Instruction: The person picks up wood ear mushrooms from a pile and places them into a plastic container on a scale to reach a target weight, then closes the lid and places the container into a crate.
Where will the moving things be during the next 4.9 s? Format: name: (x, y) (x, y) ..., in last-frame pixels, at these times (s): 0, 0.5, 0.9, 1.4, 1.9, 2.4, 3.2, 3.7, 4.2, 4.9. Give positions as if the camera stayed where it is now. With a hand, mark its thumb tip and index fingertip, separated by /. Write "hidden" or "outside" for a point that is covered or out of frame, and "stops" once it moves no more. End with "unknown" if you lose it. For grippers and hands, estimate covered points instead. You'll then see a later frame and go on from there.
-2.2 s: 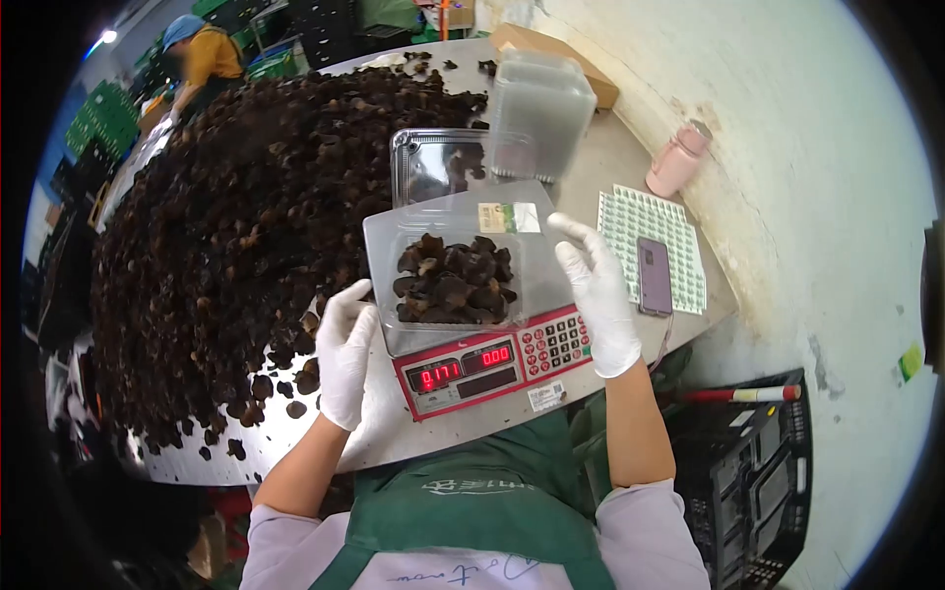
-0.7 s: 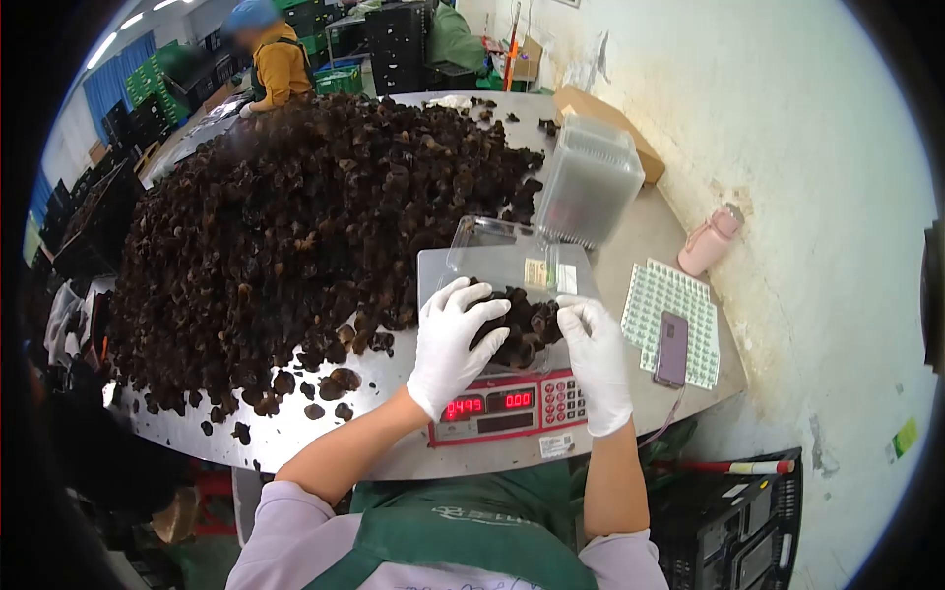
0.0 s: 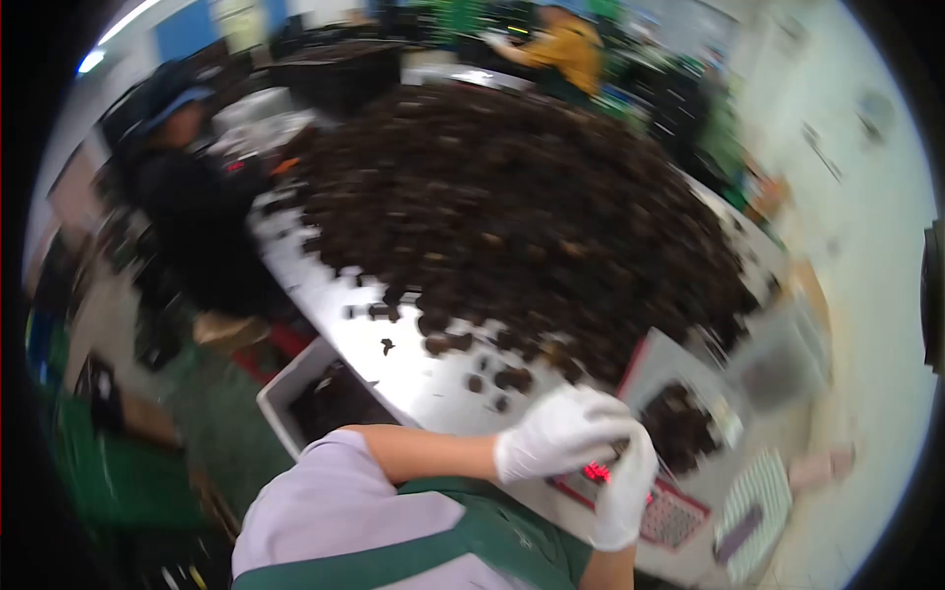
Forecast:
clear plastic clamshell container: (687, 417) (687, 417) (687, 417) (687, 417) (687, 417) (687, 417) (687, 417) (684, 415) (677, 430) (682, 442)
small bunch of wood ear mushrooms: hidden hidden hidden (526, 379) (570, 350) (715, 442) hidden hidden hidden hidden
left hand: (606, 452)/(634, 429) (388, 426)/(394, 404) (464, 392)/(466, 385) (525, 381)/(528, 368) (573, 364)/(583, 348) (703, 452)/(726, 441) (582, 403)/(586, 387) (642, 403)/(647, 384) (642, 396)/(638, 406) (624, 454)/(625, 438)
right hand: (628, 435)/(609, 435) (576, 439)/(562, 437) (648, 487)/(635, 485) (684, 513)/(675, 510) (695, 513)/(689, 508) (699, 531)/(690, 527) (715, 470)/(727, 459) (735, 443)/(740, 432) (714, 470)/(725, 453) (705, 494)/(705, 493)

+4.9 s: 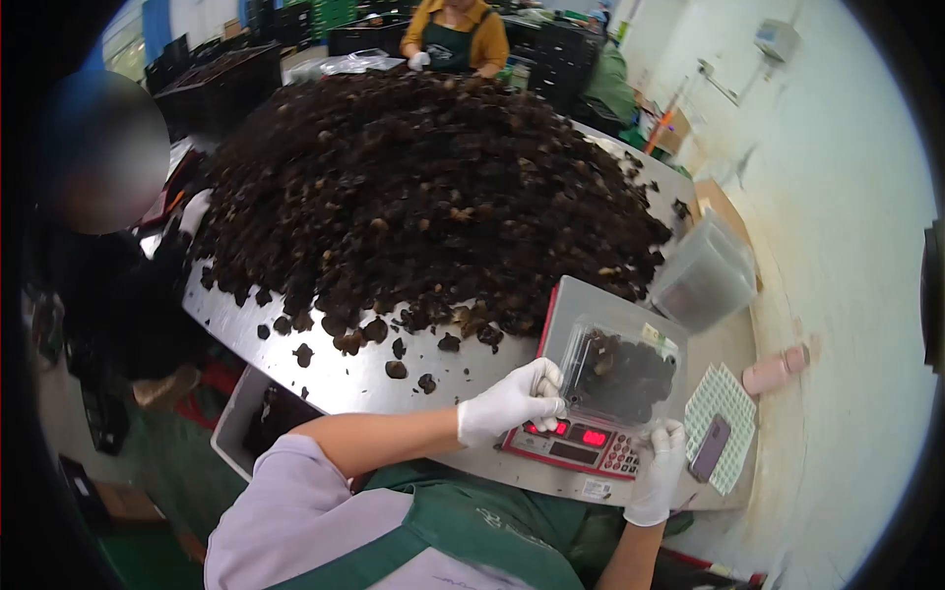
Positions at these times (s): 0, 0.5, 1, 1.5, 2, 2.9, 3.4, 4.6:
clear plastic clamshell container: (619, 379) (728, 581) hidden hidden hidden hidden hidden hidden
clear plastic clamshell container: hidden hidden hidden hidden hidden (681, 309) (586, 341) (604, 349)
handful of wood ear mushrooms: hidden hidden hidden hidden hidden hidden (374, 332) (596, 367)
left hand: (559, 406)/(556, 390) (569, 488)/(583, 483) (574, 439)/(578, 436) (551, 430)/(552, 425) (426, 412)/(435, 409) (387, 369)/(396, 355) (375, 340)/(368, 312) (570, 330)/(584, 297)
right hand: (659, 425)/(660, 423) outside/(766, 586) unknown

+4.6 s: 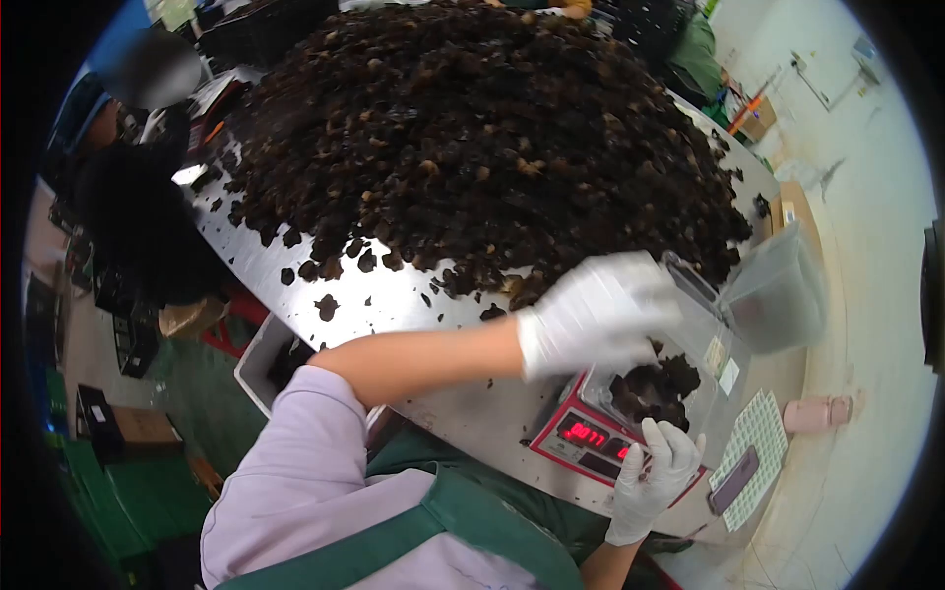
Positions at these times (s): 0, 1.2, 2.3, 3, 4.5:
handful of wood ear mushrooms: hidden (478, 271) (650, 381) (650, 381) hidden
handful of wood ear mushrooms: hidden hidden (548, 321) (539, 314) (673, 384)
left hand: (639, 342)/(666, 308) (464, 232)/(501, 236) (532, 304)/(551, 277) (524, 330)/(542, 315) (674, 393)/(704, 382)
right hand: (634, 443)/(645, 425) (650, 453)/(655, 438) (664, 449)/(683, 427) (673, 457)/(680, 440) (700, 458)/(722, 437)

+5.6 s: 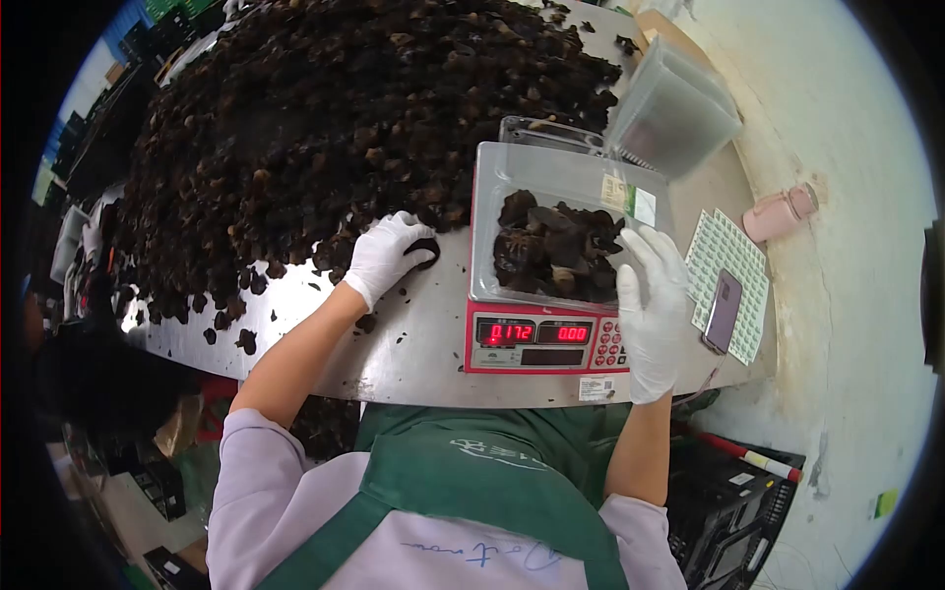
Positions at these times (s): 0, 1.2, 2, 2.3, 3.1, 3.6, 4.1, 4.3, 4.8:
clear plastic clamshell container: (557, 229) (557, 229) (542, 260) (545, 267) (766, 545) hidden hidden hidden hidden
handful of wood ear mushrooms: hidden hidden hidden hidden hidden hidden hidden (391, 244) (420, 241)
left hand: (428, 254)/(427, 230) (476, 261)/(469, 228) (466, 285)/(474, 267) (483, 311)/(482, 290) (570, 409)/(579, 387) (472, 350)/(477, 335) (359, 320)/(367, 311) (337, 312)/(344, 302) (435, 261)/(418, 222)
right hand: (624, 270)/(632, 236) (662, 211)/(653, 196) (609, 315)/(607, 316) (607, 330)/(612, 326) (775, 570)/(777, 552) (811, 485)/(826, 471) (706, 104)/(705, 84) (703, 104)/(704, 100) (644, 226)/(627, 190)

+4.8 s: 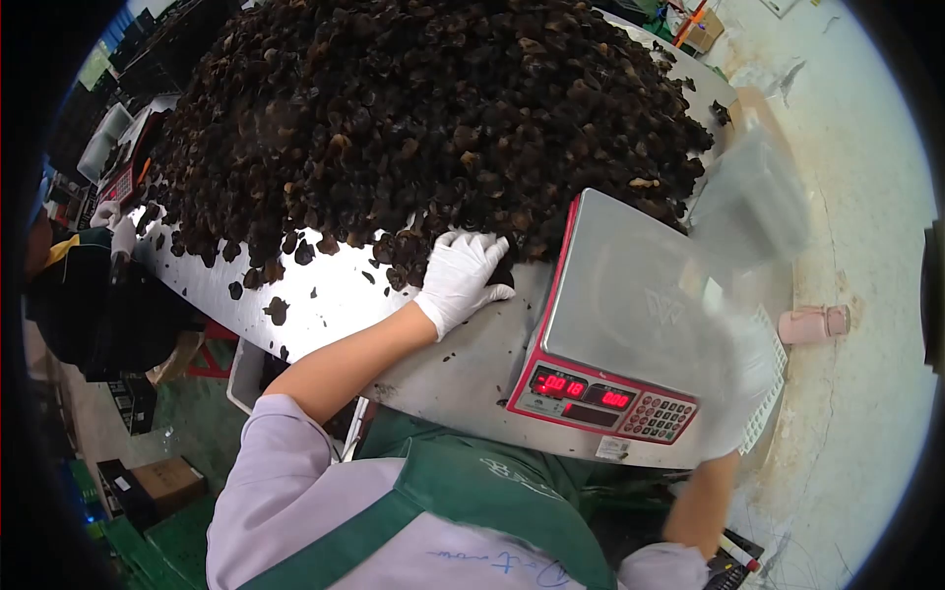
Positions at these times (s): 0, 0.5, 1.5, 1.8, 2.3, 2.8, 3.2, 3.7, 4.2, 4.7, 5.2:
clear plastic clamshell container: (657, 302) (639, 306) stops
handful of wood ear mushrooms: (495, 265) (535, 247) (658, 346) (629, 330) (629, 330) (629, 330) (629, 330) (629, 330) (629, 330) (629, 330) hidden
handful of wood ear mushrooms: hidden hidden hidden hidden hidden hidden (482, 236) (503, 268) (525, 263) (501, 253) (647, 331)
left hand: (504, 289)/(499, 246) (536, 261)/(554, 208) (644, 355)/(680, 322) (521, 170)/(522, 143) (477, 270)/(488, 235) (531, 199)/(531, 189) (492, 234)/(499, 221) (513, 306)/(527, 231) (530, 295)/(549, 234) (518, 261)/(523, 251) (647, 370)/(675, 347)
right hand: (720, 333)/(722, 301) (617, 403)/(647, 374) (608, 396)/(619, 374) (635, 401)/(647, 381) (654, 408)/(659, 388) (657, 413)/(662, 395) (666, 409)/(671, 391) (669, 416)/(675, 397) (665, 412)/(671, 394) (669, 417)/(679, 402) (668, 424)/(676, 410)

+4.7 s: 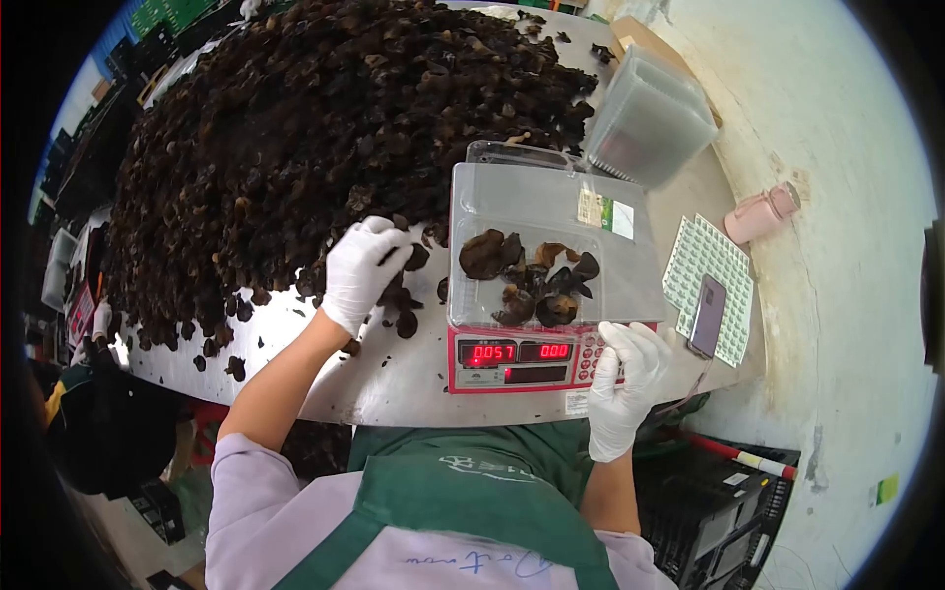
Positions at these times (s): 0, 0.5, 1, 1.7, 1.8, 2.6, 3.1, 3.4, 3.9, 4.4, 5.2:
handful of wood ear mushrooms: (397, 251) (546, 270) (518, 277) (518, 277) (518, 277) hidden hidden hidden hidden hidden hidden
handful of wood ear mushrooms: hidden hidden hidden (381, 280) (373, 271) (514, 277) (518, 273) hidden hidden hidden hidden
small bunch of wood ear mushrooms: hidden hidden hidden hidden hidden hidden (403, 324) (410, 318) (434, 265) (405, 243) (547, 275)
left hand: (407, 251)/(408, 241) (553, 307)/(574, 274) (322, 306)/(318, 282) (382, 294)/(382, 276) (373, 282)/(372, 266) (522, 307)/(542, 254) (368, 323)/(369, 295) (419, 328)/(422, 301) (433, 276)/(438, 257) (420, 245)/(420, 229) (541, 277)/(542, 266)
right hand: (605, 349)/(605, 328) (607, 356)/(606, 338) (612, 351)/(608, 331) (604, 348)/(594, 330) (608, 349)/(600, 330) (605, 345)/(606, 322) (585, 334)/(581, 310) (596, 345)/(589, 323) unknown

